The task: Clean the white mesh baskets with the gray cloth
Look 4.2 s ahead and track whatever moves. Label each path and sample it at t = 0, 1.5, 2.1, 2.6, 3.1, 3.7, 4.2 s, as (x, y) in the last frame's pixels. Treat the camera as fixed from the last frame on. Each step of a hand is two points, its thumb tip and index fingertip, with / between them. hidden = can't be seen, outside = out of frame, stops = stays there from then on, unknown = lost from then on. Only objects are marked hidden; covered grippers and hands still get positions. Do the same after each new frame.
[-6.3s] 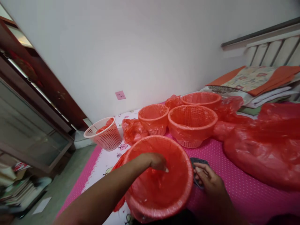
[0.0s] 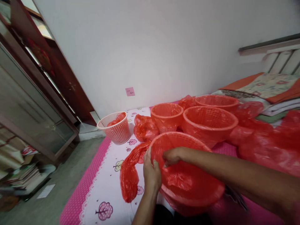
mesh basket lined with a red plastic bag: (185, 173) (177, 164) (177, 163) (168, 163) (162, 169) (161, 173) (170, 174)
left hand: (155, 161)/(151, 146) (176, 187)/(181, 193) (179, 182)/(183, 188) (166, 184)/(166, 192) (154, 197)/(154, 191) (135, 188)/(145, 180) (128, 176)/(141, 166)
right hand: (152, 147)/(154, 148) (214, 187)/(204, 191) (207, 200)/(201, 198) (205, 181)/(199, 185) (197, 178)/(198, 180) (210, 166)/(206, 156) (212, 182)/(201, 173)

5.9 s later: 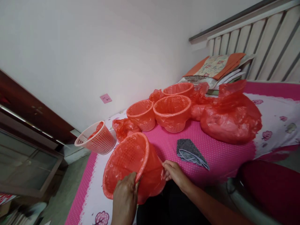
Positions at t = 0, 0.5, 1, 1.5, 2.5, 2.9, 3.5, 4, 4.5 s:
right hand: (160, 165)/(163, 170) (163, 161)/(163, 161) (154, 162)/(144, 162) (144, 166)/(140, 167) (155, 162)/(158, 166) (152, 171)/(157, 173) (155, 167)/(157, 173) (153, 157)/(150, 147) (139, 155)/(135, 156)

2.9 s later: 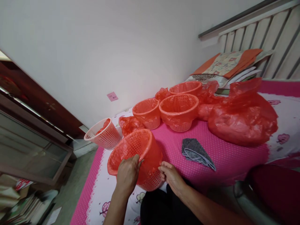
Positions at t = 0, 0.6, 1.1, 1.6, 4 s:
left hand: (139, 160)/(138, 165) (137, 160)/(136, 165) (138, 164)/(137, 170) (127, 167)/(131, 161) (131, 160)/(131, 165)
right hand: (156, 167)/(162, 170) (160, 163)/(161, 169) (158, 152)/(155, 143) (145, 150)/(141, 151) (153, 157)/(155, 160)

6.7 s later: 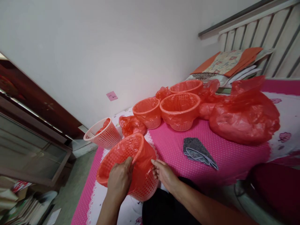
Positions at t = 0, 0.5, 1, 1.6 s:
mesh basket lined with a red plastic bag: (131, 167) (131, 167) (139, 166) (137, 167)
left hand: (130, 163)/(131, 168) (127, 168)/(128, 175) (133, 167)/(134, 159) (127, 158)/(127, 163)
right hand: (151, 161)/(154, 166) (152, 148)/(148, 143) (148, 149)/(147, 151) (145, 146)/(141, 141)

